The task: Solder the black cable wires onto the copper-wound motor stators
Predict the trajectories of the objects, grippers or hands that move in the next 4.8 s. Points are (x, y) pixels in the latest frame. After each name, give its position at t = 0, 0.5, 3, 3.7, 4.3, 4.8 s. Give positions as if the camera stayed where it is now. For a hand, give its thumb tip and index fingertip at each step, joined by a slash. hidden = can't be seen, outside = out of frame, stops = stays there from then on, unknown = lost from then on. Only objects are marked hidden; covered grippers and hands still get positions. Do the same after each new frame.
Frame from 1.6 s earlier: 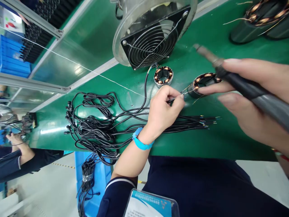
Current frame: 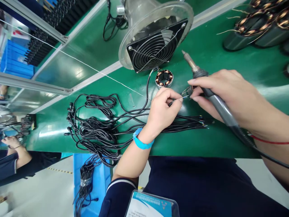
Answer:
soldering iron: (212, 96) (223, 95) hidden hidden (219, 90) (213, 95)
copper-wound motor stator: (195, 91) (197, 88) (204, 87) (204, 87) (198, 89) (199, 97)
black power cable: (172, 102) (173, 103) (180, 107) (181, 106) (180, 106) (176, 100)
left hand: (179, 98)/(179, 102) (179, 101)/(179, 104) (183, 101)/(186, 107) (185, 101)/(186, 106) (186, 100)/(186, 105) (180, 96)/(176, 102)
right hand: (194, 95)/(185, 85) (201, 97)/(193, 81) unknown

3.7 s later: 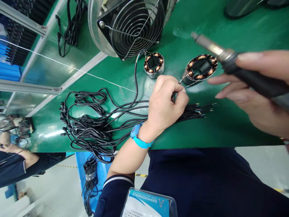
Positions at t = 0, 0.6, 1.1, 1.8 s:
soldering iron: hidden (218, 71) (211, 77) (209, 81)
copper-wound motor stator: (200, 69) (193, 72) (194, 82) (195, 84)
black power cable: (174, 95) (174, 95) (169, 88) (167, 91)
left hand: (179, 89)/(180, 95) (179, 87)/(180, 94) (173, 83)/(169, 90) (181, 88)/(173, 94)

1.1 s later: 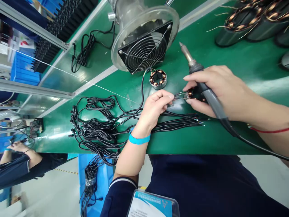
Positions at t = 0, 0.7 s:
left hand: (175, 94)/(171, 100) (182, 98)/(174, 104)

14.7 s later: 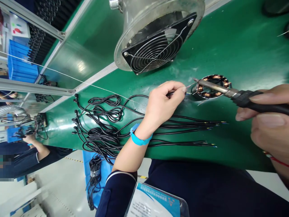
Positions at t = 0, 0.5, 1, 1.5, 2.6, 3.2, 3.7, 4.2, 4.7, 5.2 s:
soldering iron: hidden (249, 99) (266, 93) (234, 94) (255, 121) (252, 121) (253, 121) (273, 93) (240, 100) (231, 102)
copper-wound motor stator: (211, 87) (211, 87) (208, 88) (205, 88) (210, 89) (210, 89) (210, 89) (208, 88) (208, 88) (205, 88)
black power cable: (171, 94) (171, 93) (170, 96) (171, 98) (176, 104) (175, 104) (175, 102) (175, 103) (175, 102) (176, 108)
left hand: (182, 87)/(185, 96) (181, 87)/(184, 94) (180, 89)/(180, 93) (187, 90)/(183, 97) (186, 99)/(183, 106) (185, 96)/(182, 104) (187, 97)/(183, 105) (186, 97)/(183, 104) (186, 97)/(184, 103) (193, 103)/(193, 105)

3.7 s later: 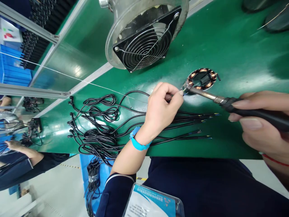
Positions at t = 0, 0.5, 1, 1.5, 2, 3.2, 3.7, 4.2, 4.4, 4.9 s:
soldering iron: (242, 107) (256, 77) (228, 88) (220, 90) (216, 90) hidden hidden (228, 82) (218, 89) (232, 82)
copper-wound motor stator: (201, 81) (199, 80) (199, 80) (196, 80) (194, 82) (199, 80) (199, 80) (197, 80) (193, 81) (195, 81)
black power cable: (169, 97) (169, 97) (169, 97) (170, 102) (169, 99) (171, 100) (171, 100) (170, 100) (171, 100) (174, 100)
left hand: (180, 91)/(177, 98) (179, 91)/(176, 98) (179, 91)/(177, 97) (186, 95)/(186, 97) (178, 94)/(179, 98) (181, 95)/(180, 100) (180, 95)/(180, 98) (179, 95)/(180, 98) (179, 95)/(180, 98) (188, 95)/(183, 85)
right hand: (234, 114)/(227, 107) (215, 81)/(210, 50) (194, 94)/(200, 63) (189, 95)/(195, 66) (195, 99)/(188, 71) unknown

